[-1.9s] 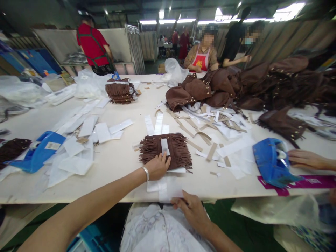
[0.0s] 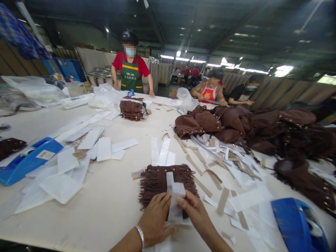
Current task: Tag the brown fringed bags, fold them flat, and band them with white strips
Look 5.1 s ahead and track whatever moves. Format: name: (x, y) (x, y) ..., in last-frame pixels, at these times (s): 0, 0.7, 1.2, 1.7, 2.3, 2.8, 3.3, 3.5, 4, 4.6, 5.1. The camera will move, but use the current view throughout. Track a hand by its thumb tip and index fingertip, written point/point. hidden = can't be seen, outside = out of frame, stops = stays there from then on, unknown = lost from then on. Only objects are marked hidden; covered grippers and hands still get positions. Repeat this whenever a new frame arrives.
translucent white strip: (177, 203) (174, 241) (176, 203) (175, 198) (175, 204) (177, 205) (178, 205) (177, 206) (177, 210) (176, 210) (175, 203)

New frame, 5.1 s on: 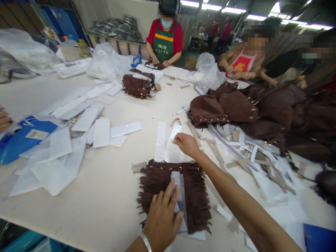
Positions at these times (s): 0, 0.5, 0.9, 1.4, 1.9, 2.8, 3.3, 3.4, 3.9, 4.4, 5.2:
translucent white strip: (179, 200) (178, 203) (176, 196) (177, 195) (177, 199) (177, 198) (177, 197) (178, 198) (175, 197) (175, 194) (175, 197)
right hand: (175, 141)/(176, 142) (178, 178)/(176, 179) (176, 191)/(175, 190) (177, 190)/(178, 189) (178, 189)/(179, 189) (173, 136)/(176, 137) (171, 135)/(174, 136) (171, 137)/(174, 138) (176, 195)/(177, 195) (176, 198)/(176, 197) (177, 192)/(175, 190)

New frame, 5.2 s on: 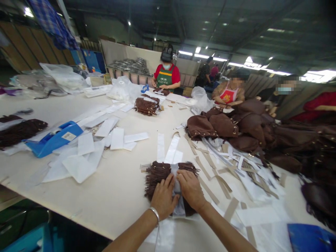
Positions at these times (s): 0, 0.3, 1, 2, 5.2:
left hand: (178, 196)/(176, 178) (177, 196)/(175, 182) (176, 193)/(175, 178) (175, 194)/(176, 186) unknown
right hand: (179, 180)/(176, 179) (176, 186)/(174, 184) (175, 191)/(175, 189) (177, 198)/(180, 197) unknown

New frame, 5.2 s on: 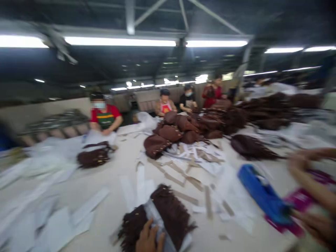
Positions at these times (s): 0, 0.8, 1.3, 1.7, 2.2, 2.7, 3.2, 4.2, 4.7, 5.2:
brown fringed bag: hidden (152, 221) (148, 228) (148, 227) (147, 227) (147, 226) (148, 226) (150, 214) (149, 216) (149, 225)
translucent white strip: hidden (151, 217) (149, 224) (149, 221) (148, 222) (148, 221) (149, 221) (150, 210) (149, 211) (149, 221)

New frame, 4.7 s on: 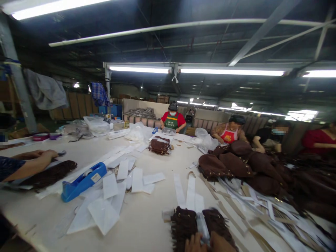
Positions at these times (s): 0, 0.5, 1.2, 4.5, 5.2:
brown fringed bag: (202, 232) (206, 241) (208, 247) (210, 248) (211, 246)
translucent white strip: (203, 228) (208, 237) (208, 242) (212, 247) (212, 246)

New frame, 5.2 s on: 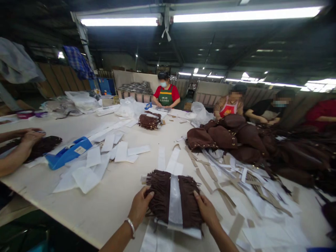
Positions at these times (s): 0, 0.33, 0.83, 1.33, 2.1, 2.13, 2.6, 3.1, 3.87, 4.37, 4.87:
brown fringed bag: (175, 200) (171, 202) (170, 182) (173, 181) (174, 194) (174, 195) (172, 198) (169, 204) (171, 202) (172, 201) (174, 199)
translucent white strip: (175, 200) (170, 202) (172, 185) (173, 181) (173, 194) (173, 195) (171, 199) (169, 206) (171, 202) (173, 199) (174, 197)
left hand: (153, 192)/(154, 190) (153, 193)/(151, 182) unknown
right hand: (195, 193)/(192, 198) (189, 183)/(189, 180) (171, 179)/(172, 178) (181, 177)/(181, 179) (180, 176)/(181, 178) (180, 176)/(181, 178) (177, 173)/(177, 172) (171, 181)/(171, 176) (176, 228)/(167, 221) unknown

